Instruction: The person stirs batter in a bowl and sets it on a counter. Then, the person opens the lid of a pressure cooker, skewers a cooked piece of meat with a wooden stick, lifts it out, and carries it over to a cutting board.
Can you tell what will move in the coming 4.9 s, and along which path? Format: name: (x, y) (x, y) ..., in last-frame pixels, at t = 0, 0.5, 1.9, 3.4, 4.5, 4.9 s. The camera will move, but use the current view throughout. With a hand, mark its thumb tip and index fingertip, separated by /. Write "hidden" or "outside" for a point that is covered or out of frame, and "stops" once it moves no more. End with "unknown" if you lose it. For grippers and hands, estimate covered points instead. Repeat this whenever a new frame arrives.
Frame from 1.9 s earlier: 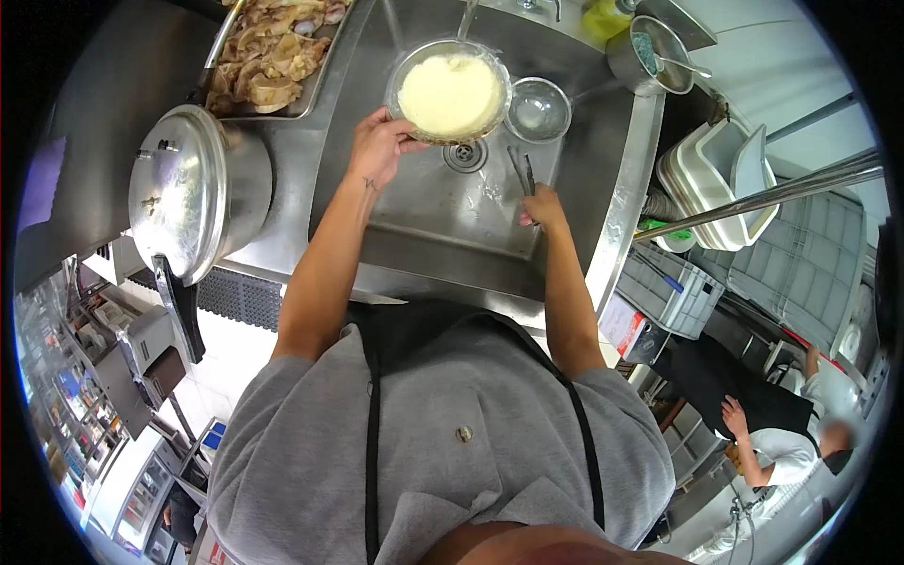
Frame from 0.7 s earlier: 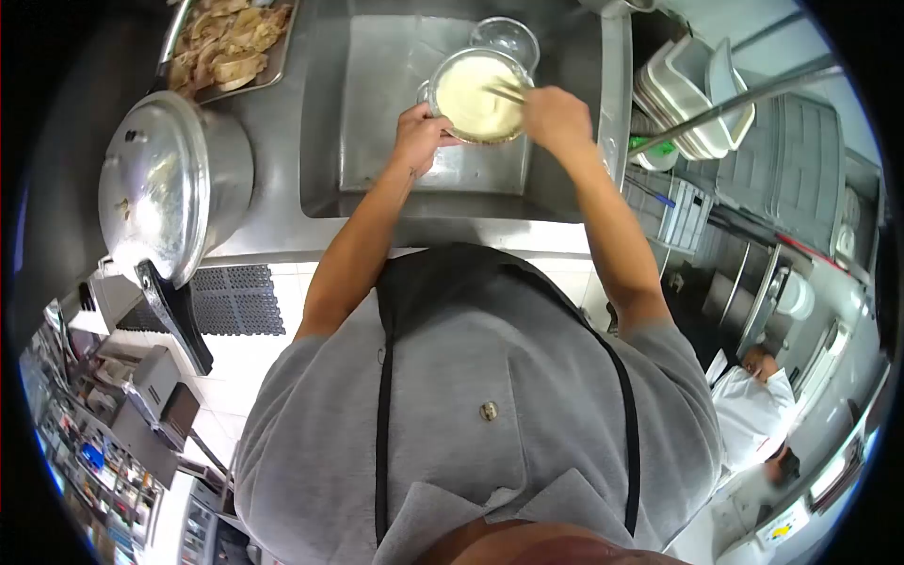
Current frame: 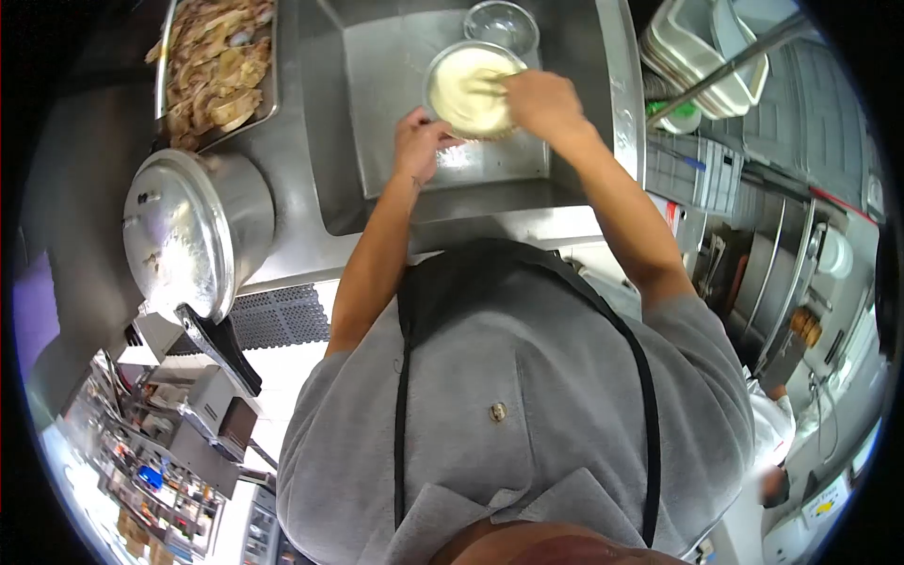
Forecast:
metal tongs: (503, 88) (507, 108) (536, 107) (525, 92) (495, 112) (504, 78)
right hand: (520, 101)/(519, 99) (521, 115)/(522, 112) (529, 114)/(530, 106) (526, 105)/(532, 97) (502, 122)/(509, 118) (521, 101)/(525, 102)

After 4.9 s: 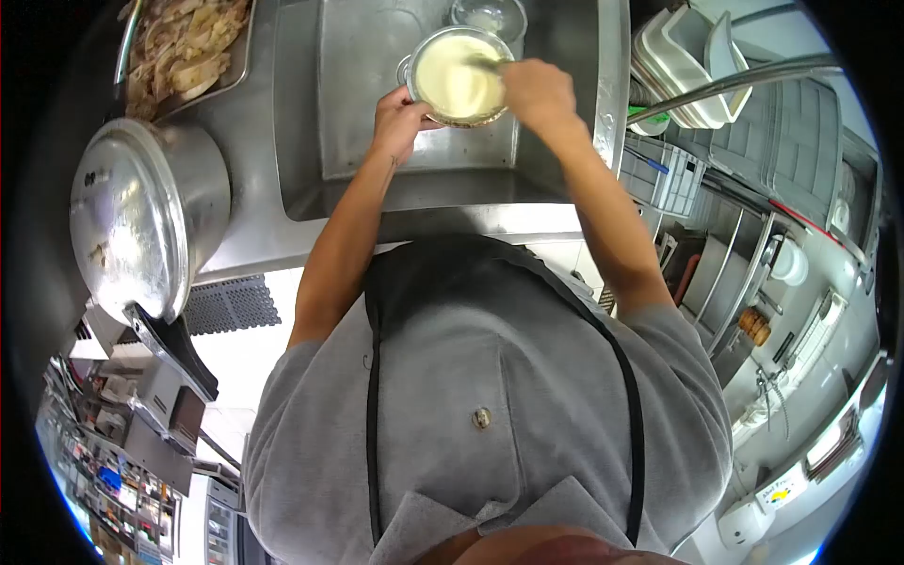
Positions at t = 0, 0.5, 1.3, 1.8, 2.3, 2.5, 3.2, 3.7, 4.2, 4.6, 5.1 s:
metal bowl of batter: (460, 76) (475, 73) (448, 73) (411, 63) (364, 74) (386, 68) (408, 59) (405, 63) (402, 61) (418, 56) (414, 55)
metal tongs: (500, 68) (508, 73) (525, 79) (519, 74) (348, 72) stops
left hand: (432, 102)/(435, 95) (442, 101)/(444, 94) (415, 100)/(418, 94) (382, 99)/(382, 92) (343, 114)/(343, 104) (360, 107)/(360, 96) (394, 88)/(381, 96) (389, 94)/(383, 96) (389, 88)/(383, 94) (401, 87)/(392, 92) (392, 86)/(395, 87)
right hand: (514, 93)/(517, 95) (517, 89)/(520, 92) (554, 103)/(541, 74) (547, 105)/(541, 78) (422, 66)/(414, 39) (389, 84)/(360, 57) (455, 5)/outside (431, 49)/(407, 30) (435, 36)/(416, 27) (440, 30)/(407, 11) (437, 48)/(407, 28)

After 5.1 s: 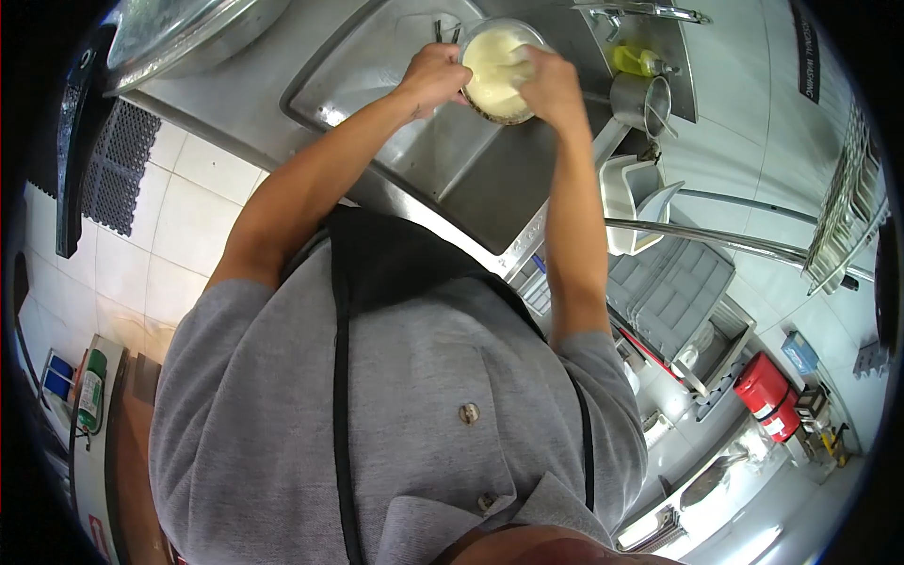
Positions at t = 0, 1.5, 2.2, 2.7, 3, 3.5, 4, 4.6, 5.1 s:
metal bowl of batter: (503, 71) (489, 44) (475, 48) (456, 54) (461, 47) (470, 37) (505, 30) (525, 49) (520, 90)
metal tongs: (446, 37) hidden hidden hidden hidden (451, 55) (457, 82) (572, 134) (532, 113)
left hand: (466, 75)/(465, 78) (449, 58)/(439, 57) (431, 64)/(426, 62) (416, 68)/(417, 65) (416, 62)/(413, 61) (419, 49)/(428, 39) (459, 33)/(467, 29) (482, 48)/(488, 43) (481, 97)/(486, 91)
right hand: (523, 81)/(517, 51) (508, 59)/(504, 43) (533, 47)/(538, 32) outside (570, 4)/(574, 2) (452, 81)/(460, 68) (461, 96)/(467, 95) (579, 162)/(586, 151) (534, 139)/(532, 131)

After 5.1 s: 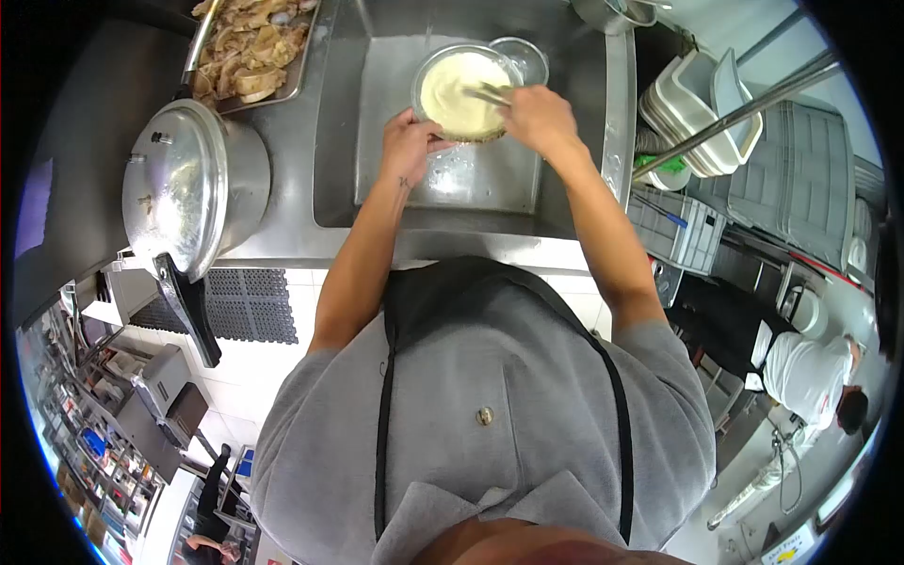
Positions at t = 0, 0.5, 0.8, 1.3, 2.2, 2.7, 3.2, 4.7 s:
metal bowl of batter: (465, 92) (489, 117) (490, 122) (495, 124) (508, 134) (504, 126) (496, 114) (505, 124)
metal tongs: (500, 97) (512, 117) (515, 142) (529, 143) (514, 132) (513, 131) (507, 136) (532, 133)
left hand: (439, 123)/(440, 115) (459, 142)/(458, 137) (461, 144)/(463, 138) (463, 143)/(466, 138) (475, 155)/(477, 150) (471, 149)/(473, 142) (463, 138)/(464, 132) (476, 149)/(477, 144)
right hand: (510, 120)/(509, 114) (523, 130)/(530, 130) (536, 143)/(538, 142) (540, 142)/(544, 139) (545, 129)/(549, 128) (540, 129)/(534, 126) (525, 150)/(533, 151) (548, 150)/(546, 140)

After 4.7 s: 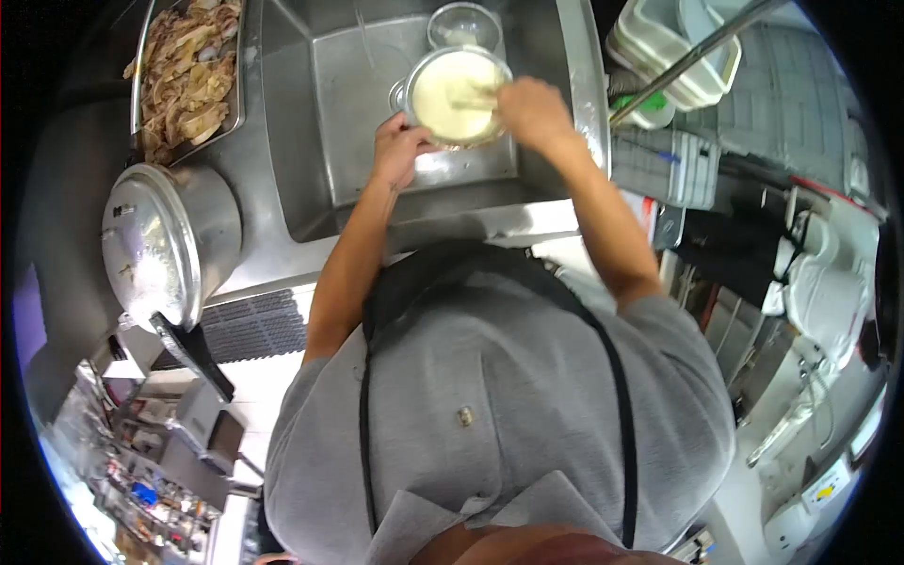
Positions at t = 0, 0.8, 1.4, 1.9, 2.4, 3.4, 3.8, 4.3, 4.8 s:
metal bowl of batter: (458, 96) (357, 104) (381, 92) (392, 87) (371, 99) (325, 144) (313, 164) (314, 154) (318, 159)
metal tongs: (490, 99) (455, 113) (443, 114) (433, 116) (433, 116) (433, 116) (428, 108) (369, 56) (390, 33)
left hand: (433, 129)/(433, 123) (342, 142)/(342, 138) (367, 124)/(368, 115) (380, 119)/(371, 128) (365, 133)/(355, 143) (315, 195)/(314, 189) (299, 221)/(295, 213) (301, 215)/(297, 206) (305, 218)/(301, 206)
right hand: (509, 114)/(505, 104) (466, 114)/(466, 98) (398, 101)/(375, 88) (391, 30)/(353, 19) (395, 88)/(373, 74) outside (413, 139)/(391, 117) (347, 25)/(354, 33) outside/(363, 1)

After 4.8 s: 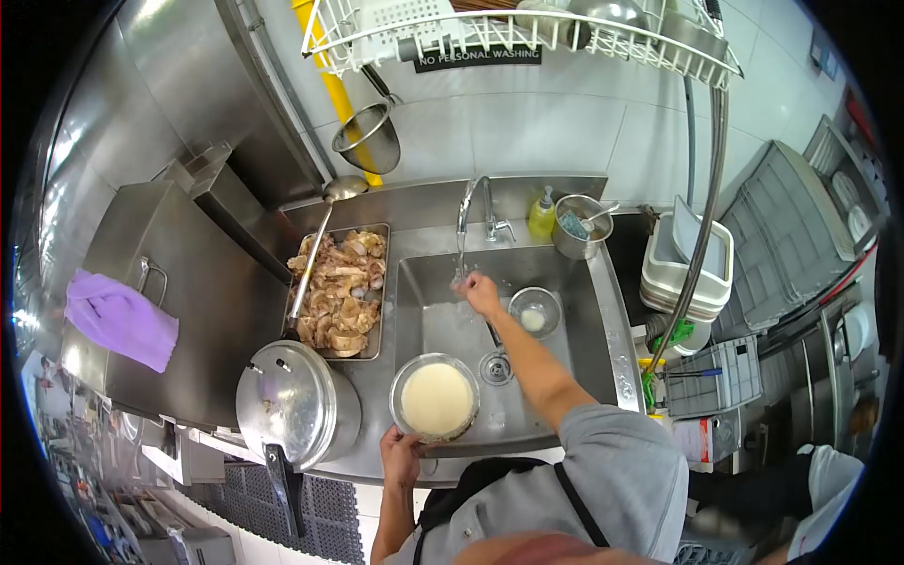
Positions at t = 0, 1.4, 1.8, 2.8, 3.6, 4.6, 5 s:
metal bowl of batter: (435, 397) (438, 433) (426, 509) outside outside (118, 542) hidden
metal tongs: (486, 319) (515, 332) (562, 412) (411, 518) (197, 520) (133, 487) (111, 519)
left hand: (418, 433)/(418, 425) (426, 467)/(422, 457) (428, 503)/(425, 500) outside outside (137, 552)/(136, 552) (134, 551)/(134, 553)
right hand: (460, 286)/(467, 289) (502, 311)/(501, 317) (552, 414)/(555, 413) (438, 507)/(435, 500) (214, 512)/(216, 506) (142, 481)/(144, 476) (116, 508)/(116, 505)

